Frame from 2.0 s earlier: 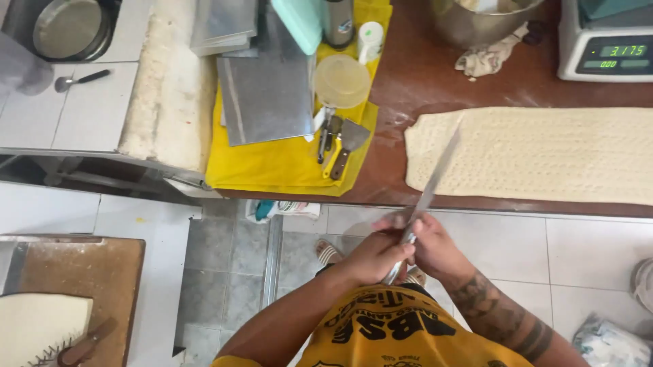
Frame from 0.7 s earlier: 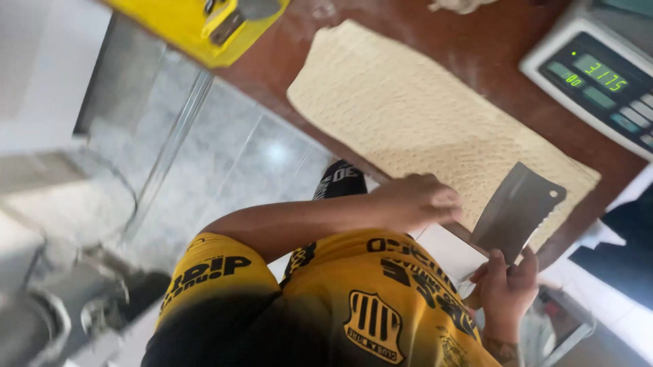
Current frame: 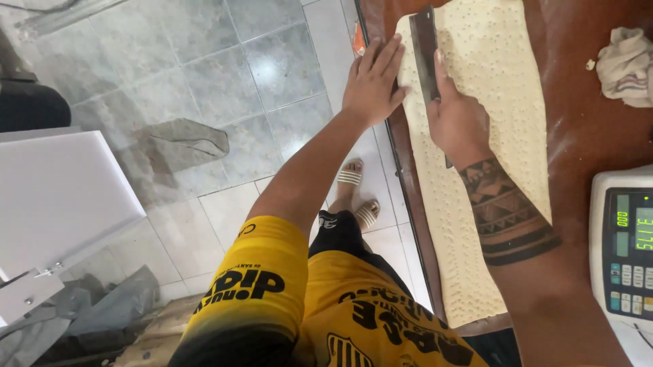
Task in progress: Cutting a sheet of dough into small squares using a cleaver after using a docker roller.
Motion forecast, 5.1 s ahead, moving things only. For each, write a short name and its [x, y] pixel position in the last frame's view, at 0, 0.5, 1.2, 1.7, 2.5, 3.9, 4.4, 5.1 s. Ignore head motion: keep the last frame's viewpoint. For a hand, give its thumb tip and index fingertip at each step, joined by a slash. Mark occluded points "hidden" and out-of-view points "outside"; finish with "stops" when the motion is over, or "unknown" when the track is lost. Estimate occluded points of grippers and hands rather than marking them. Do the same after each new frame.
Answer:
steel cleaver: [426, 66] [419, 44] [444, 156] [461, 236] [476, 309] hidden [464, 157] [479, 237]
left hand: [410, 84]/[401, 41] [411, 87]/[412, 52] [422, 133]/[420, 104] [446, 223]/[442, 194] [457, 283]/[457, 253] [431, 86]/[426, 57] [451, 147]/[448, 118] [471, 282]/[470, 247]
right hand: [436, 100]/[441, 53] [427, 69]/[430, 15] [454, 189]/[460, 150] [469, 265]/[477, 232] [482, 341]/[489, 315] unknown

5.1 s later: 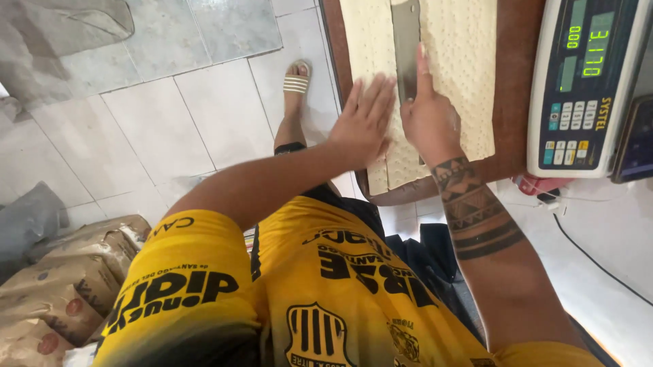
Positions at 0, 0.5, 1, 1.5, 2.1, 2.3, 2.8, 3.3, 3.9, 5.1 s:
steel cleaver: [406, 56] [416, 163] [417, 179] outside outside outside outside [425, 43] [426, 150] [482, 243]
left hand: [394, 131]/[397, 83] [401, 155]/[394, 105] [401, 159]/[396, 108] outside outside outside [402, 7]/outside [419, 148]/[415, 93] [422, 149]/[414, 95] [442, 61]/[436, 8]
right hand: [409, 101]/[426, 47] [417, 202]/[431, 160] [418, 217]/[432, 183] outside outside outside [420, 1]/outside [426, 88]/[447, 31] [427, 188]/[441, 156] [459, 256]/[462, 254]

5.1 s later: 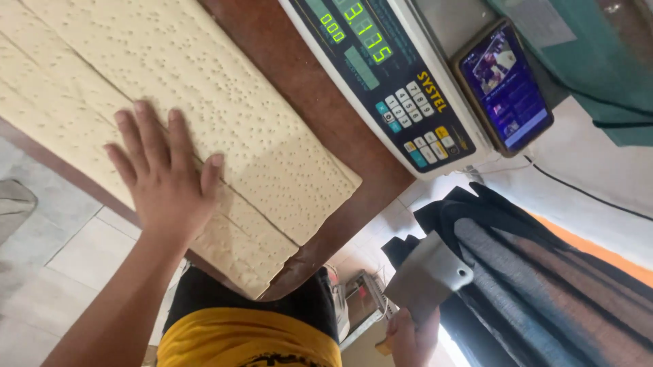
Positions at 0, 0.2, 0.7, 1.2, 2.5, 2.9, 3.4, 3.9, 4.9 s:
steel cleaver: [426, 282] [428, 272] [394, 196] outside [87, 45] [188, 131] [260, 186] [304, 207] outside
left hand: [217, 156]/[169, 108] [218, 156]/[171, 111] [225, 147]/[180, 98] outside [72, 42]/outside [171, 130]/[126, 81] [287, 226]/[248, 175] [287, 223]/[246, 176] outside
right hand: [404, 314]/[408, 308] [402, 303]/[406, 302] [366, 251]/[396, 200] outside [150, 100]/[84, 23] [236, 178]/[194, 114] [294, 231]/[270, 172] [337, 250]/[323, 216] outside

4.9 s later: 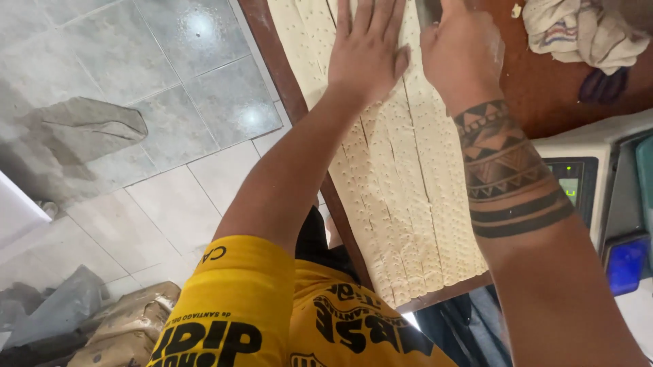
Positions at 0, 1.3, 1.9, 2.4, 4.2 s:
steel cleaver: [428, 10] [457, 154] [465, 221] [473, 271] [456, 55]
left hand: [413, 45]/outside [436, 136]/[422, 103] [452, 212]/[445, 176] [459, 271]/[457, 235] [447, 53]/[416, 61]
right hand: [439, 25]/[442, 0] [461, 191]/[477, 147] [469, 254]/[482, 218] [480, 304]/[488, 272] [474, 63]/[486, 82]

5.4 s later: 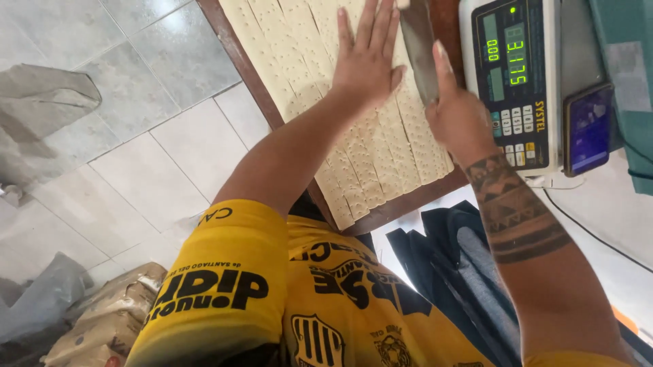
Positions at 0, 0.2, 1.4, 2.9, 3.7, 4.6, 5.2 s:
steel cleaver: [420, 56] [422, 83] [444, 173] [217, 129] outside outside outside
left hand: [411, 66]/[396, 13] [413, 86]/[403, 39] [440, 172]/[430, 128] [96, 142]/[93, 134] outside outside outside
right hand: [432, 104]/[442, 46] [436, 125]/[443, 72] [453, 211]/[461, 177] [231, 179]/[251, 120] outside outside outside

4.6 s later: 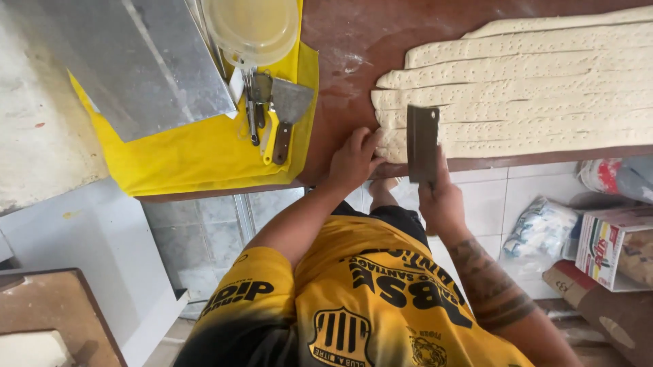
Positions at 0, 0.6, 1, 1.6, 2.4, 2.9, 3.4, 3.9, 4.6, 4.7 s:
steel cleaver: [422, 149] [397, 88] [399, 136] [406, 173] [451, 113] [449, 93] [423, 64] [423, 100] [419, 134] [420, 139]
left hand: [386, 155]/[380, 128] [387, 154]/[390, 121] [390, 149]/[388, 118] [387, 149]/[388, 118] [425, 51]/[419, 42] [397, 50]/[398, 52] [403, 86]/[409, 53] [409, 90]/[411, 60] [408, 150]/[410, 118] [407, 151]/[410, 117]
right hand: [424, 179]/[442, 143] [392, 122]/[410, 86] [398, 171]/[412, 130] [409, 208]/[420, 172] [447, 154]/[473, 114] [448, 138]/[468, 95] [427, 99]/[440, 50] [424, 141]/[439, 96] [419, 182]/[430, 143] [419, 179]/[431, 141]

